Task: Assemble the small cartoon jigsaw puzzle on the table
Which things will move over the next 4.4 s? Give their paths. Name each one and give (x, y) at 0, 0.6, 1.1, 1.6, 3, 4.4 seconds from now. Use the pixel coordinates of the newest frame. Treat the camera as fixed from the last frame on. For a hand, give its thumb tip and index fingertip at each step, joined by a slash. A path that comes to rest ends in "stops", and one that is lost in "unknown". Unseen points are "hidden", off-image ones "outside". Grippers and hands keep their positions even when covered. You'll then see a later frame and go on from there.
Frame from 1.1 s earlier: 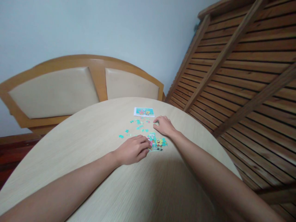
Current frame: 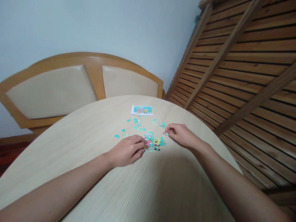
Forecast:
partly assembled cartoon puzzle: (154, 142) (156, 143) (153, 145) (153, 145) (151, 150) (151, 150)
pink puzzle piece: (164, 133) (164, 135) (153, 133) (145, 140) (144, 143) (144, 144)
left hand: (144, 150)/(149, 151) (144, 152)/(152, 150) (143, 145)/(146, 140) (145, 141)/(145, 141) (143, 142)/(144, 144) (144, 143)/(145, 145)
right hand: (169, 132)/(165, 133) (166, 136)/(164, 135) (153, 135)/(153, 135) (144, 140)/(146, 140) (148, 149)/(146, 145) (148, 149)/(146, 144)

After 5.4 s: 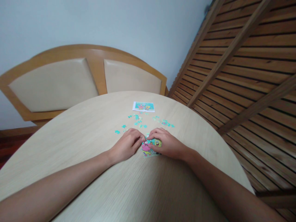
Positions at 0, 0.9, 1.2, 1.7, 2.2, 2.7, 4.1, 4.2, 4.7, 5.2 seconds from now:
turquoise and pink puzzle piece: (141, 113) (141, 113) (141, 113) (141, 113) (143, 115) (155, 130) (154, 130) (150, 134) (146, 136) (144, 135)
left hand: (145, 139)/(145, 143) (144, 142)/(146, 143) (146, 145)/(146, 145) (148, 147)/(145, 146) (145, 147)/(145, 147) (145, 147)/(147, 148) (145, 140)/(145, 140) (146, 141)/(145, 139) (144, 137)/(145, 138) (143, 136)/(145, 136)
right hand: (148, 146)/(147, 141) (148, 146)/(147, 141) (148, 146)/(147, 141) (146, 126)/(143, 124) (148, 120)/(142, 116) (159, 133)/(155, 133) (153, 133)/(154, 132) (149, 134)/(152, 133) (144, 140)/(148, 137) (152, 136)/(150, 134)

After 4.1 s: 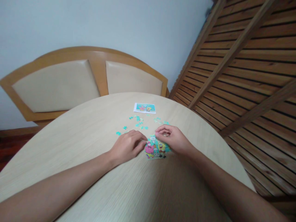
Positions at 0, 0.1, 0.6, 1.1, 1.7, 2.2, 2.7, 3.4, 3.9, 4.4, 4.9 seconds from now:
turquoise and pink puzzle piece: (155, 132) (152, 136) (147, 138) (145, 137) (144, 139) (144, 141) (143, 141) (146, 141) stops
right hand: (154, 135)/(155, 134) (150, 136)/(153, 135) (146, 142)/(149, 139) (153, 138)/(151, 136) (148, 150)/(146, 140) (149, 150)/(146, 140) (149, 150)/(146, 141) (148, 150)/(146, 140) (154, 138)/(152, 132) (166, 128)/(165, 124) (167, 127)/(167, 128)

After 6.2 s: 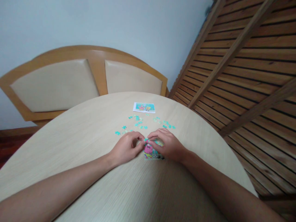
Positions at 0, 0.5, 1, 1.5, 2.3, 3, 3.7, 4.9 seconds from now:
left hand: (146, 141)/(145, 143) (145, 143)/(147, 143) (142, 140)/(144, 142) (144, 142)/(146, 143) (144, 143)/(144, 144) (143, 142)/(144, 142) (143, 142)/(143, 143) (151, 162)/(159, 153)
right hand: (149, 142)/(148, 140) (149, 143)/(147, 143) (149, 150)/(147, 140) (148, 149)/(147, 143) (148, 151)/(146, 145) (148, 150)/(144, 146) (155, 132)/(153, 124) (158, 130)/(157, 126)

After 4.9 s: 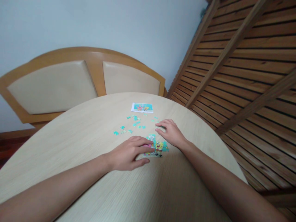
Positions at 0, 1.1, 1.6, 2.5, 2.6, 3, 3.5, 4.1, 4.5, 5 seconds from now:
partly assembled cartoon puzzle: (154, 146) (146, 138) (146, 138) (146, 138) (146, 138) (154, 149) (158, 156) (162, 166) stops
pale puzzle piece: (156, 125) (162, 134) (157, 137) (154, 141) (155, 140) (153, 135) (149, 136) (146, 141) (146, 143) (148, 146)
left hand: (149, 161)/(157, 151) (145, 152)/(151, 147) (145, 151)/(151, 147) (144, 151)/(151, 146) (144, 151)/(151, 147) (146, 162)/(155, 161) (150, 191)/(158, 170) (156, 212)/(165, 183) stops
right hand: (156, 129)/(155, 126) (162, 136)/(163, 133) (157, 138)/(157, 139) (154, 142)/(154, 143) (155, 141)/(154, 142) (156, 135)/(152, 137) (151, 137)/(148, 136) (149, 144)/(142, 140) (149, 145)/(142, 141) (149, 148)/(143, 144)

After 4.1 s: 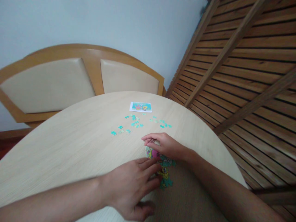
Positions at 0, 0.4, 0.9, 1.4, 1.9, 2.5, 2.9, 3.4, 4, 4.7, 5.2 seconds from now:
partly assembled cartoon puzzle: (160, 166) (161, 166) (161, 166) (161, 166) (160, 163) (153, 152) stops
pale puzzle piece: (144, 141) (145, 143) (146, 146) (147, 149) hidden hidden hidden hidden hidden hidden hidden
pale green puzzle piece: (151, 120) (151, 120) (151, 120) (151, 120) (152, 127) (153, 129) (154, 135) (152, 135) (150, 137) (149, 139) (149, 140)
left hand: (154, 214)/(163, 184) (155, 214)/(163, 185) (153, 214)/(163, 184) (153, 208)/(163, 183) (156, 197)/(165, 177) (155, 178)/(159, 161) (155, 178)/(159, 161) (155, 179)/(160, 161) (156, 184)/(160, 166) stops
right hand: (147, 144)/(140, 140) (147, 145)/(140, 141) (147, 148)/(141, 144) (152, 133)/(150, 122) (155, 132)/(151, 129) (158, 134)/(151, 128) (156, 136)/(153, 135) (154, 134)/(151, 134) (151, 136)/(148, 136) (150, 137)/(147, 138) (150, 140)/(147, 139)

